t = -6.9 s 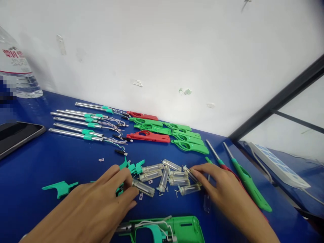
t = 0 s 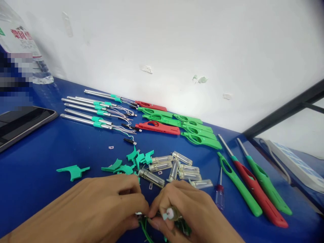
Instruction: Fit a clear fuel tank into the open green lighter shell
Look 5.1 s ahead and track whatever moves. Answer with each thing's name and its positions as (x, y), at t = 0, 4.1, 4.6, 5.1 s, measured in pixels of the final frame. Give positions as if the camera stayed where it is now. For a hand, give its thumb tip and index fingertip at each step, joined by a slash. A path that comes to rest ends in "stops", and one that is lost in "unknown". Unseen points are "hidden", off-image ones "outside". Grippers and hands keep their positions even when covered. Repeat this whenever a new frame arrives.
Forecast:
clear fuel tank: (173, 214) (189, 184) (205, 179) (195, 202)
open green lighter shell with metal tube: (147, 226) hidden (165, 214) (166, 214)
right hand: (160, 213)/(160, 222) (172, 180)/(176, 196) (182, 168)/(195, 190) (179, 199)/(172, 211)

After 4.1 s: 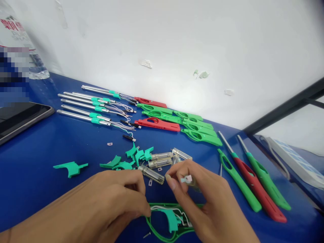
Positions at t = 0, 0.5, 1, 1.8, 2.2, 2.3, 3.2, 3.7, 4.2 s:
clear fuel tank: (189, 180) (205, 176) (194, 198) (194, 185) (190, 189) (190, 190) (189, 191) (189, 195) (188, 197)
right hand: (171, 177)/(175, 192) (182, 164)/(195, 187) (178, 195)/(171, 207) (179, 194)/(171, 172) (174, 192)/(167, 175) (174, 195)/(173, 188) (175, 193)/(174, 189) (173, 197)/(172, 196) (174, 198)/(170, 195)

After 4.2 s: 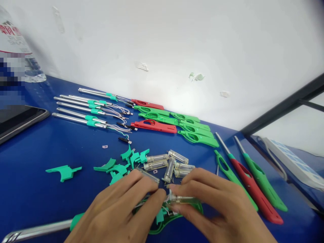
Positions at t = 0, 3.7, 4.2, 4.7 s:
clear fuel tank: (183, 200) (177, 201) stops
open green lighter shell with metal tube: (163, 215) (164, 208) (162, 207) (162, 208)
right hand: (169, 201)/(165, 199) (175, 198)/(162, 203) (175, 197)/(161, 205) (175, 198)/(162, 206)

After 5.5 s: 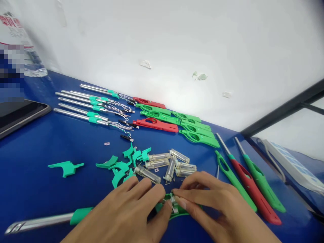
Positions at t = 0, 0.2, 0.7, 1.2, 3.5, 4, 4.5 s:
clear fuel tank: (177, 200) (177, 198) (178, 198) (178, 199) (184, 200) stops
open green lighter shell with metal tube: (165, 206) (166, 213) (160, 209) (160, 210) hidden (161, 209) (161, 209)
left hand: (161, 204)/(160, 215) (170, 210)/(169, 195) (111, 204)/(131, 207) (121, 196)/(131, 217) unknown
right hand: (176, 196)/(164, 206) (178, 196)/(163, 203) (178, 198)/(163, 201) (176, 197)/(164, 203) (225, 175)/(230, 181) (225, 175)/(228, 182) (223, 175)/(228, 187)

